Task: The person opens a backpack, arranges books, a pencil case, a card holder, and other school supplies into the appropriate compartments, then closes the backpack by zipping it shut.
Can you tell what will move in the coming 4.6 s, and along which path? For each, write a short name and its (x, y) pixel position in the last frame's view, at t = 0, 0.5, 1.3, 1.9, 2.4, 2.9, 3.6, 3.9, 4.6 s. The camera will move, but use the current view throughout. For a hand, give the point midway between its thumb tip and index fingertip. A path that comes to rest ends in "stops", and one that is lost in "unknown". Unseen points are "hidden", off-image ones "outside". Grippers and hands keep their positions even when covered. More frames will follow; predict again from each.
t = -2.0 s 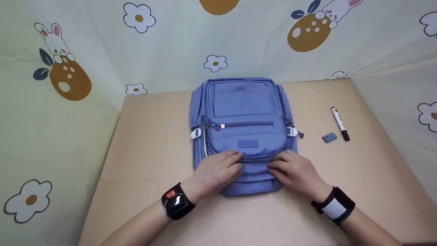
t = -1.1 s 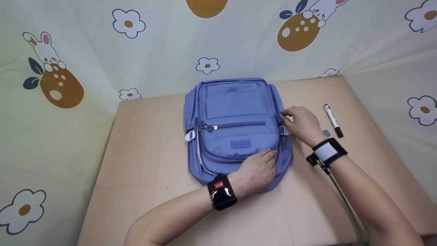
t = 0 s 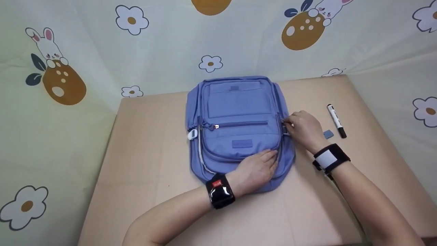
left hand: (272, 167) (272, 167) (256, 174) (255, 173) (248, 174) (226, 172) (227, 169) (226, 169) (204, 168)
right hand: (282, 124) (285, 140) (284, 141) (284, 164) (282, 168) (283, 169) (264, 179) (253, 179) (257, 181)

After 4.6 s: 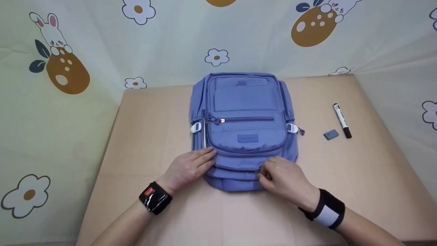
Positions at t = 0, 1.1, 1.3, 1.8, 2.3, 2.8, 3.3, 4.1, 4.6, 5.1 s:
left hand: (208, 163) (228, 176) (235, 178) (224, 172) (223, 175) (221, 173) (199, 160) (200, 158) (195, 137) (195, 136)
right hand: (260, 178) (243, 173) (256, 167) (259, 168) (257, 166) (258, 165) (257, 165) (231, 164) (232, 166) (217, 165)

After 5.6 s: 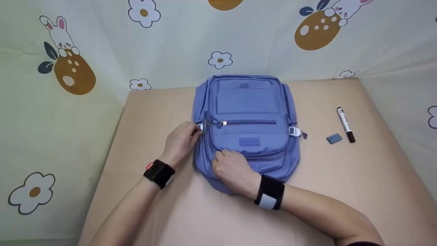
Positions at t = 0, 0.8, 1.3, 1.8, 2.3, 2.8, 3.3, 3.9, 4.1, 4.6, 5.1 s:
left hand: (197, 132) (198, 114) (199, 115) (202, 125) (206, 125) (206, 126) (207, 127) (205, 130) (208, 132) stops
right hand: (217, 167) (218, 168) (217, 165) (217, 171) (219, 133) (214, 126) (216, 135) (216, 141) (216, 142) (219, 153) (232, 163)

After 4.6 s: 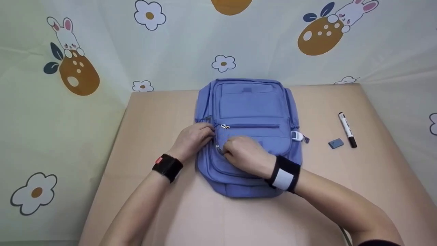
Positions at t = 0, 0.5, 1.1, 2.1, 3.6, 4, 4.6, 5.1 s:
left hand: (210, 138) (211, 137) (219, 153) (217, 155) (246, 161) (251, 162) (265, 160) (264, 159)
right hand: (222, 156) (235, 167) (235, 162) (269, 165) (295, 157) (296, 156) (290, 159) (295, 152)

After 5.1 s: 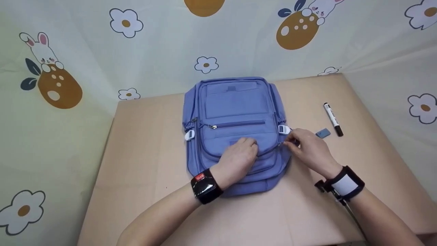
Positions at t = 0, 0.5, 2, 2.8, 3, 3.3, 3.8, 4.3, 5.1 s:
small blue eraser: (323, 133) (323, 133) (319, 134) (320, 135) (319, 135) (316, 129) (276, 128) (232, 127) (232, 127)
left hand: (252, 155) (254, 158) (221, 156) (221, 143) (220, 132) (219, 113) (219, 98) stops
right hand: (282, 146) (279, 119) (318, 135) (318, 135) (317, 135) (313, 132) unknown

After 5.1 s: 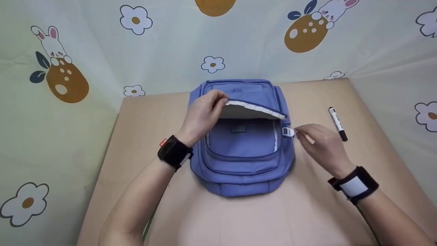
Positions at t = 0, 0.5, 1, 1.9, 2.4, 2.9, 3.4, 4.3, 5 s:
white marker with black cap: (338, 124) (337, 122) (336, 120) (248, 122) (246, 120) (247, 121) hidden hidden hidden
left hand: (224, 101) (225, 101) (223, 100) (223, 97) (222, 98) (222, 102) (224, 128) (223, 159) (228, 159)
right hand: (295, 133) (336, 127) (334, 125) (249, 124) (247, 123) (267, 124) (272, 134) (268, 157) (285, 124)

